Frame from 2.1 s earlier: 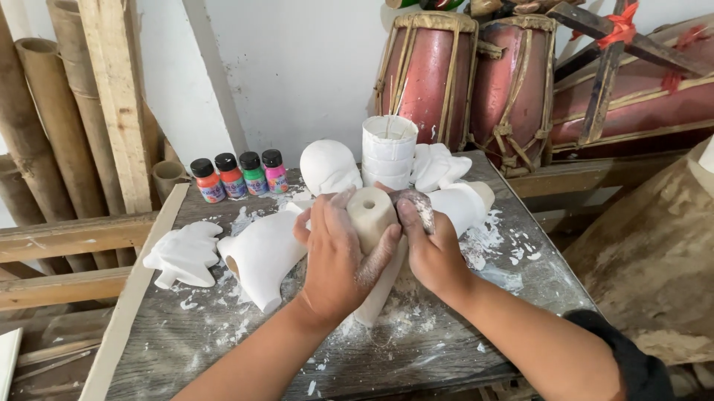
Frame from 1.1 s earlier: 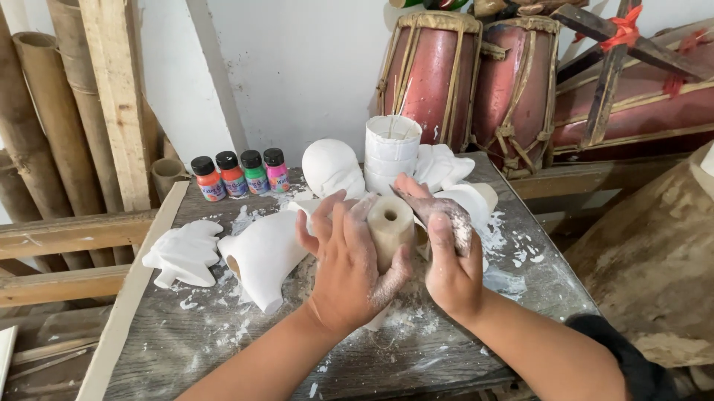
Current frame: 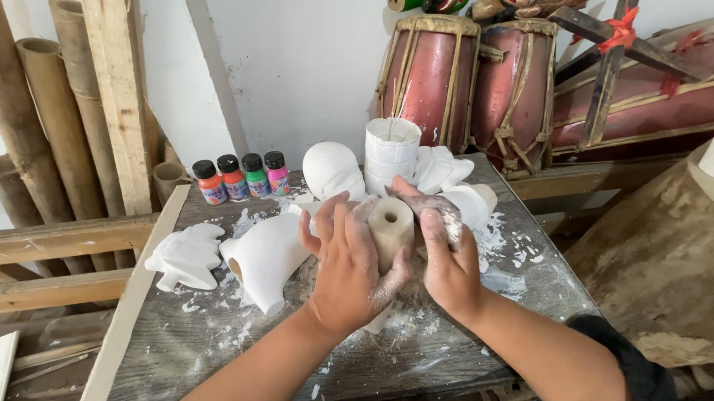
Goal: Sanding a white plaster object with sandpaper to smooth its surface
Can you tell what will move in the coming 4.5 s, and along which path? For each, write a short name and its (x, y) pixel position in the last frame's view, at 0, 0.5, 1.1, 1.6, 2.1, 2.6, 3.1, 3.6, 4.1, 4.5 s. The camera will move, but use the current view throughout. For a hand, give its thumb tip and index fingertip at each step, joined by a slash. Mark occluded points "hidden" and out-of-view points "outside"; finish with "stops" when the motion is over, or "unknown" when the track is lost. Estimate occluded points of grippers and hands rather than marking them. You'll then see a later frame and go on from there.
reddish-brown sandpaper piece: (436, 213) (430, 211) (435, 213) (428, 210) (430, 211) (442, 219) (442, 216) (436, 218) (424, 190) (417, 194)
left hand: (407, 249)/(373, 210) (407, 245)/(369, 204) (406, 245)/(366, 210) (402, 245)/(356, 212) (406, 249)/(368, 211) (410, 250)/(371, 213) (409, 248)/(366, 211) (405, 246)/(364, 206) (419, 255)/(367, 205) (399, 256)/(366, 199)
right hand: (427, 211)/(399, 187) (419, 208)/(391, 189) (428, 211)/(399, 190) (415, 205)/(389, 195) (423, 208)/(393, 194) (435, 222)/(408, 191) (430, 218)/(402, 191) (426, 221)/(403, 195) (427, 189)/(403, 187) (423, 173)/(401, 196)

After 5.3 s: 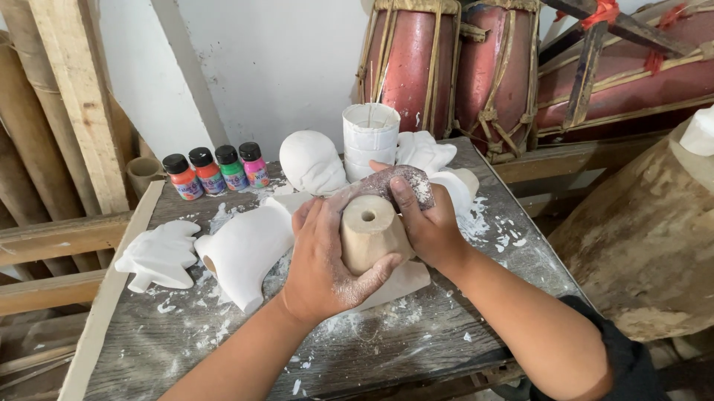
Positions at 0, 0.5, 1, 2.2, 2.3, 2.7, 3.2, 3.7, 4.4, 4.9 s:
reddish-brown sandpaper piece: (389, 185) (387, 186) (399, 182) (372, 193) (370, 188) (378, 189) (403, 187) (405, 191) stops
left hand: (400, 263)/(359, 193) (402, 260)/(363, 202) (410, 257)/(352, 198) (395, 248)/(347, 207) (396, 247)/(345, 203) (400, 250)/(353, 198) (401, 245)/(352, 195) (397, 241)/(354, 200) (398, 244)/(353, 207) (398, 243)/(355, 206)
right hand: (391, 169)/(371, 193) (390, 172)/(372, 199) (378, 171)/(376, 199) (392, 216)/(367, 213) (391, 210)/(370, 204) (395, 210)/(379, 196) (401, 199)/(374, 179) (398, 198)/(417, 235) (402, 204)/(383, 202) (398, 202)/(394, 228)

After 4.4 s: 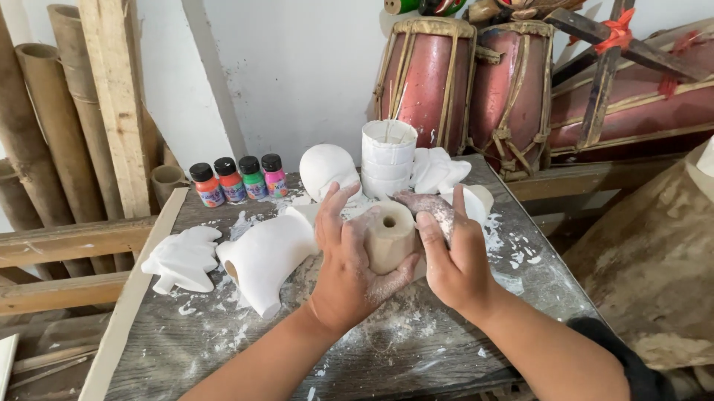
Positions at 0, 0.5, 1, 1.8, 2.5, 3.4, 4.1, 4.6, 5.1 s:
left hand: (418, 257)/(376, 219) (418, 255)/(378, 218) (416, 254)/(377, 213) (417, 256)/(381, 214) (415, 256)/(378, 215) (416, 257)/(377, 215) (417, 260)/(376, 221) (427, 279)/(399, 233) (421, 265)/(382, 224)
right hand: (423, 218)/(404, 216) (418, 216)/(413, 241) (418, 216)/(448, 254) (425, 221)/(446, 263) (419, 216)/(447, 255) (418, 212)/(440, 250) (420, 217)/(443, 257) (443, 227)/(461, 198) (428, 208)/(447, 246)

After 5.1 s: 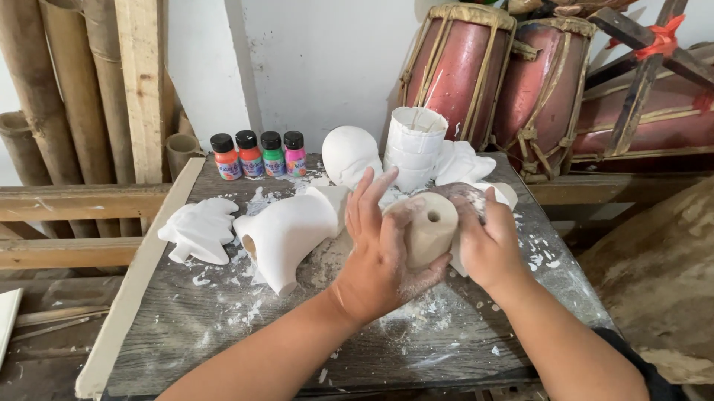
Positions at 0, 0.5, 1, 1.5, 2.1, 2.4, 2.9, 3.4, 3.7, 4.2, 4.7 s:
white puppet torso with bare tapered base: (426, 239) (422, 235) (417, 229) (415, 226) (412, 224) (414, 226) (412, 225) (410, 220) (411, 227) (408, 243) (407, 243)
reddish-brown sandpaper piece: (461, 197) (464, 197) (464, 200) (452, 204) (453, 200) (459, 202) (453, 202) (450, 200) (449, 194) (444, 206) (444, 209)
left hand: (451, 255)/(416, 209) (447, 252)/(408, 199) (443, 246)/(403, 192) (440, 243)/(400, 189) (434, 237)/(397, 185) (435, 241)/(401, 193) (434, 239)/(401, 187) (437, 238)/(393, 184) (425, 231)/(393, 168) (428, 232)/(397, 194) (426, 233)/(392, 195)
right hand: (458, 198)/(472, 239) (462, 207)/(484, 249) (460, 208)/(467, 244) (445, 204)/(462, 239) (445, 204)/(437, 222) (450, 205)/(443, 230) (443, 206)/(454, 241) (440, 206)/(462, 251) (439, 200)/(455, 235) (436, 212)/(437, 230) (436, 214)/(431, 236)

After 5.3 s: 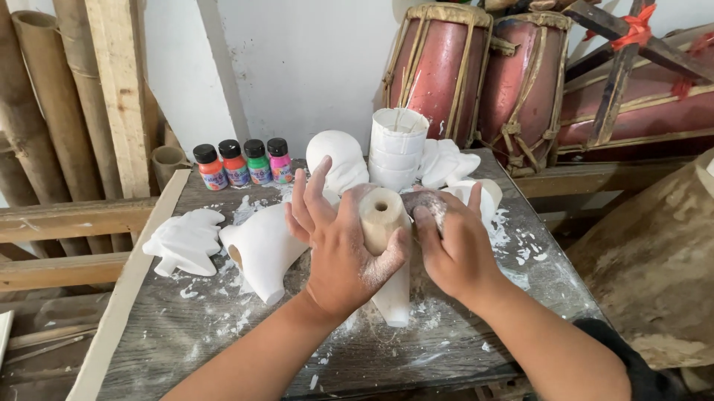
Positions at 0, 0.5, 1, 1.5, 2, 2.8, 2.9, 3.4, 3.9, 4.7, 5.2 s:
white puppet torso with bare tapered base: (386, 245) (388, 245) (386, 242) (386, 243) (385, 244) (400, 243) (401, 241) (400, 238) (397, 238) stops
reddish-brown sandpaper piece: (425, 205) (431, 207) (425, 202) (422, 203) (433, 207) (423, 188) (427, 185) (440, 200) (433, 203) (440, 205) (439, 204)
left hand: (405, 231)/(365, 200) (409, 236)/(374, 196) (407, 233)/(373, 201) (406, 233)/(375, 198) (404, 233)/(372, 196) (402, 248)/(374, 180) (413, 248)/(381, 187) (415, 245)/(379, 203) stops
right hand: (418, 209)/(411, 228) (426, 215)/(406, 200) (416, 208)/(418, 242) (416, 208)/(429, 244) (426, 214)/(409, 202) (426, 194)/(435, 229) (432, 191)/(433, 221) (439, 209)/(439, 231) (426, 208)/(409, 195) (432, 210)/(411, 193) (438, 214)/(416, 193)

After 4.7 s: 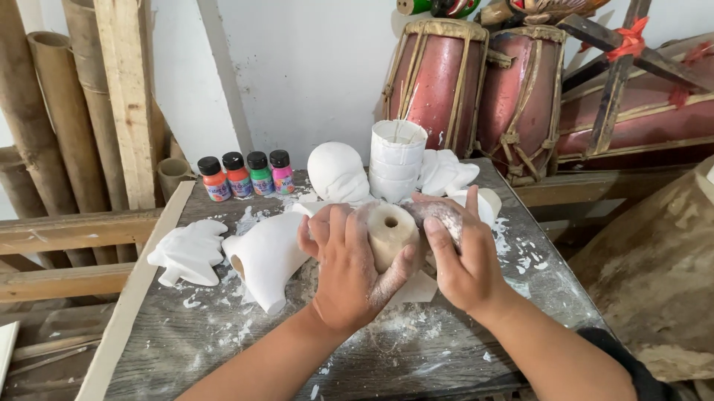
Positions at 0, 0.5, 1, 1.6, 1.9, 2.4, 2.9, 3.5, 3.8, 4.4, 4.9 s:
white puppet torso with bare tapered base: (394, 245) (393, 246) (390, 244) (403, 244) (401, 244) (398, 249) (397, 250) (444, 204) (436, 209) (409, 220) (367, 313)
white puppet torso: (269, 251) (269, 251) (269, 251) (269, 251) (269, 251) (269, 251) (269, 251) (269, 251) (266, 252) (318, 200) (325, 216)
reddish-brown sandpaper piece: (438, 215) (438, 214) (438, 214) (451, 189) (457, 188) (435, 191) (409, 193) hidden hidden hidden hidden
left hand: (411, 250)/(375, 210) (413, 250)/(379, 210) (408, 244)/(371, 205) (432, 264)/(383, 196) (423, 260)/(378, 194) (423, 263)/(392, 211) (371, 221)/(380, 189) (359, 228)/(318, 176) (310, 247)/(308, 197) (341, 206)/(279, 160) (327, 244)/(302, 242)
right hand: (430, 220)/(410, 203) (436, 223)/(415, 204) (436, 219)/(415, 199) (473, 181)/(471, 180) (479, 181)/(475, 180) (435, 198)/(460, 182) (384, 309)/(392, 208) (436, 209)/(489, 150) (428, 216)/(480, 151) (400, 225)/(440, 172) (368, 252)/(365, 237)

